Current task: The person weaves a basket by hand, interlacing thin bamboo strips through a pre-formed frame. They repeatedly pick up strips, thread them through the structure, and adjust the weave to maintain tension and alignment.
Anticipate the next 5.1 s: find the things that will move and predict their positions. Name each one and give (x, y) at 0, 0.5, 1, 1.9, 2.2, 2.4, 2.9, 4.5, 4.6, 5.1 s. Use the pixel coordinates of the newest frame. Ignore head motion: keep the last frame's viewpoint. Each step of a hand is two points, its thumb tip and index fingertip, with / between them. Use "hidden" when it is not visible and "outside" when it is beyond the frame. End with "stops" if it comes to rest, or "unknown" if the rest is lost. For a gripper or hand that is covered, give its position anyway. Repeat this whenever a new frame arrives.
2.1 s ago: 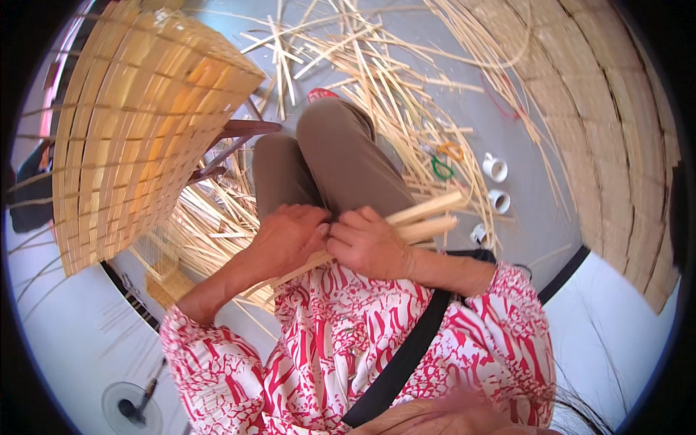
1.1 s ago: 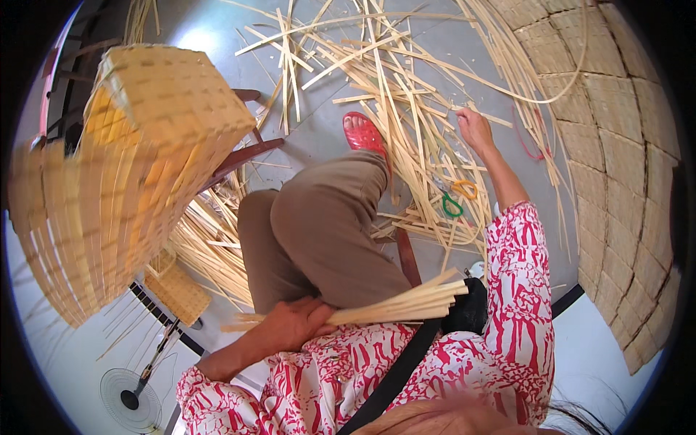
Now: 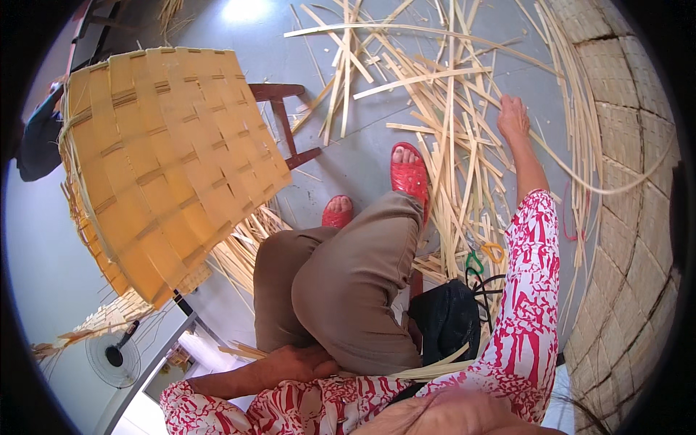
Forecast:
half-woven bamboo basket: (169, 169) (169, 169) (169, 169) (169, 169) (169, 169) (169, 169) (169, 169) (144, 165) (145, 162) (136, 164)
bundle of bamboo strips: (359, 374) (349, 364) (337, 327) (319, 308) stops
long flat bamboo strip: (555, 158) (513, 126) (474, 132) (148, 241) (162, 226) (158, 218) hidden hidden hidden hidden
left hand: (319, 372)/(341, 362) (326, 366)/(324, 354) (343, 345)/(339, 322) (116, 327)/(112, 314) (106, 302)/(106, 286) (105, 305)/(103, 292) (62, 324)/(56, 305) unknown
right hand: (503, 113)/(503, 102) (526, 148)/(528, 142) (669, 168)/(665, 156) (189, 349)/(202, 324) (274, 348)/(311, 330) (321, 324)/(342, 306) unknown

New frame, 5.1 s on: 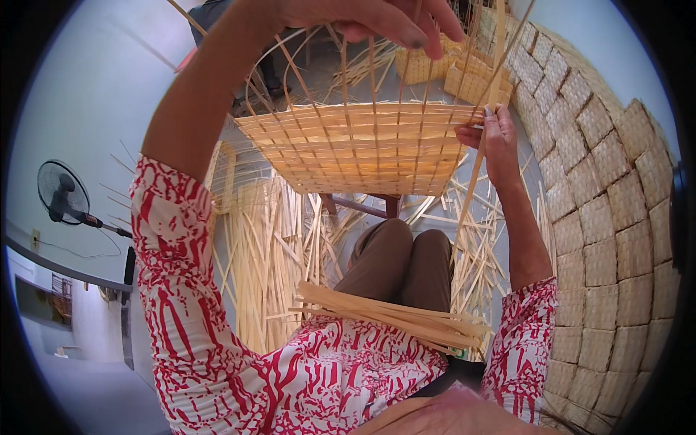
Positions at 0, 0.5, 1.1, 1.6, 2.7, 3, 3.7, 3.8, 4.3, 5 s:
half-woven bamboo basket: (364, 147) (348, 156) (306, 167) (264, 200) (277, 169) (312, 142) (292, 149) (285, 149) (269, 162) (316, 132)
long flat bamboo strip: (492, 103) (474, 97) (467, 37) (568, 25) (321, 76) (316, 64) (321, 67) (318, 71) (310, 83) (326, 75)
left hand: (418, 35)/(448, 25) (445, 55)/(447, 50) (410, 77)/(455, 60) (395, 117)/(427, 115) outside (219, 74)/(217, 70) (216, 91)/(223, 98) (214, 93)/(220, 102) (213, 103)/(206, 100) (296, 107)/(287, 74)
right hand: (488, 111)/(480, 111) (472, 109)/(464, 109) (467, 65)/(452, 63) (557, 45)/(532, 21) (434, 71)/(428, 67) (477, 81)/(469, 75) (488, 79)/(484, 82) (483, 83)/(479, 85) (504, 107)/(505, 96) (477, 80)/(469, 84)

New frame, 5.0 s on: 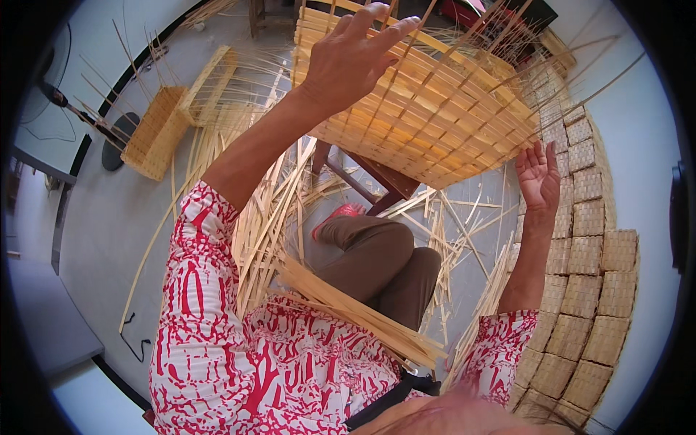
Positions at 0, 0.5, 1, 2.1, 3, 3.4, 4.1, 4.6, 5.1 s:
half-woven bamboo basket: (424, 109) (419, 115) (420, 115) (416, 93) (439, 124) (416, 108) (427, 105) (419, 107) (428, 112)
long flat bamboo strip: (457, 57) (469, 70) (463, 74) (452, 51) (485, 97) (484, 97) (466, 82) (474, 95) (478, 98)
left hand: (395, 61)/(422, 26) (392, 61)/(418, 23) (393, 64)/(413, 37) (452, 98)/(480, 74) (399, 54)/(415, 23) (497, 165)/(506, 156) (543, 153)/(548, 144) (529, 151)/(532, 147) (543, 159)/(531, 154)
right hand: (549, 148)/(540, 144) (556, 149)/(550, 136) (552, 159)/(548, 147) (551, 171)/(546, 158) (543, 163)/(539, 151) (547, 170)/(540, 156) (546, 162)/(543, 150) (551, 172)/(550, 160) (559, 194)/(555, 175)

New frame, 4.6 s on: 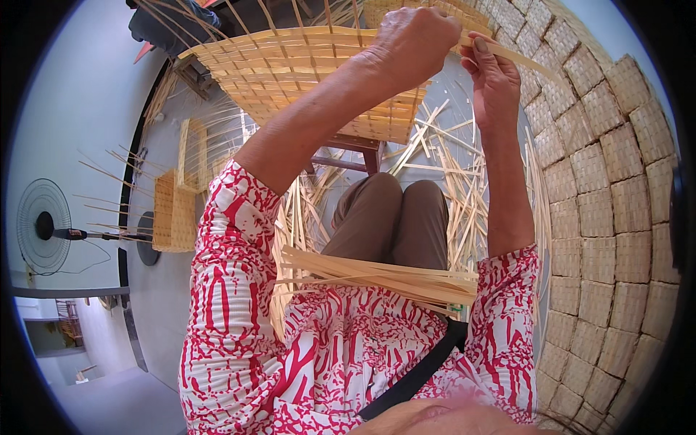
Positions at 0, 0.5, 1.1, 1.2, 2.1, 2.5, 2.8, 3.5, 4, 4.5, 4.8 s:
half-woven bamboo basket: (315, 76) (319, 76) (309, 80) (314, 80) (322, 93) (324, 79) (325, 78) (317, 87) (316, 82) (312, 88) (311, 110)
long flat bamboo strip: (353, 32) (351, 33) (336, 31) (332, 29) (320, 33) (321, 28) (320, 28) (324, 35) (341, 34) (290, 53) (260, 74)
left hand: (442, 40)/(443, 34) (454, 36)/(441, 41) (442, 42)/(435, 41) (443, 46)/(440, 45) (410, 35)/(418, 27) (415, 39)/(412, 28) (416, 36)/(412, 30) (421, 43)/(426, 21) (394, 71)/(388, 45) (309, 101)/(293, 79) (264, 87)/(280, 73)
right hand: (481, 43)/(473, 34) (502, 59)/(486, 45) (496, 64)/(482, 49) (498, 59)/(478, 44) (432, 4)/(432, 8) (489, 23)/(470, 18) (501, 42)/(488, 34) outside (441, 45)/(431, 41) (356, 76)/(350, 67) (253, 133)/(246, 94)

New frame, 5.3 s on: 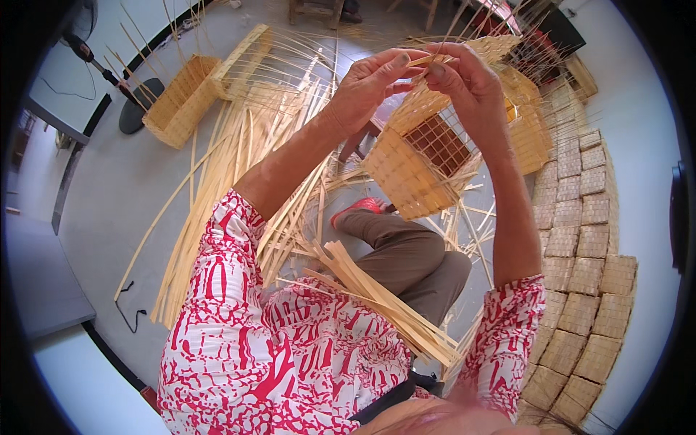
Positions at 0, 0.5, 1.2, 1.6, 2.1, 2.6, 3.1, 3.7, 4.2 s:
half-woven bamboo basket: (435, 136) (437, 146) (437, 150) (435, 147) (448, 145) (448, 138) (447, 149) (451, 142) (429, 117)
long flat bamboo strip: (433, 61) (434, 69) (430, 79) (447, 65) (448, 78) (451, 81) (458, 85) (474, 68) (463, 36)
left hand: (400, 55)/(425, 57) (403, 66)/(422, 68) (432, 84)/(427, 68) (428, 71)/(422, 65) (432, 77)/(429, 77) (436, 75)/(437, 76) (443, 81)/(442, 83) (438, 94)/(436, 76) (373, 19)/(375, 14)
right hand: (437, 67)/(432, 52) (437, 72)/(433, 60) (432, 73)/(429, 65) (423, 92)/(443, 47) (406, 90)/(452, 63) (436, 104)/(459, 81) (451, 116)/(469, 94) (417, 119)/(459, 89) (462, 177)/(487, 137)

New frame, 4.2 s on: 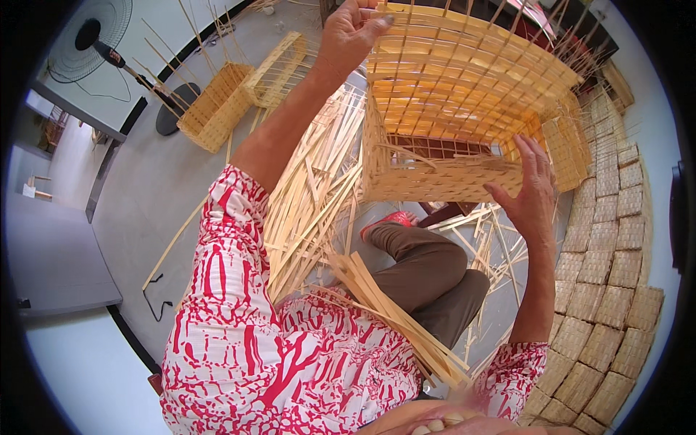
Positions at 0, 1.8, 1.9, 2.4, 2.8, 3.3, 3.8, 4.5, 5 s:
half-woven bamboo basket: (457, 114) (524, 158) (516, 152) (523, 160) (510, 167) (508, 175) (486, 134) (490, 156) (490, 154)
long flat bamboo strip: (484, 27) (573, 82) (568, 82) (572, 88) (572, 103) (569, 110) (548, 86) (572, 126) (573, 123)
left hand: (391, 14)/(393, 10) (619, 148)/(626, 145) (629, 160)/(636, 153) (615, 184)/(608, 179) (598, 190)/(596, 187) (591, 197)/(593, 193) (588, 211)/(591, 209) (593, 220)/(624, 193) (588, 216)/(617, 194)
right hand: (494, 183)/(520, 137) (611, 204)/(606, 190) (615, 188)/(608, 171) (610, 197)/(601, 179) (604, 197)/(594, 178) (601, 214)/(588, 190) (595, 219)/(580, 196) (600, 212)/(585, 203) (603, 210)/(584, 208)

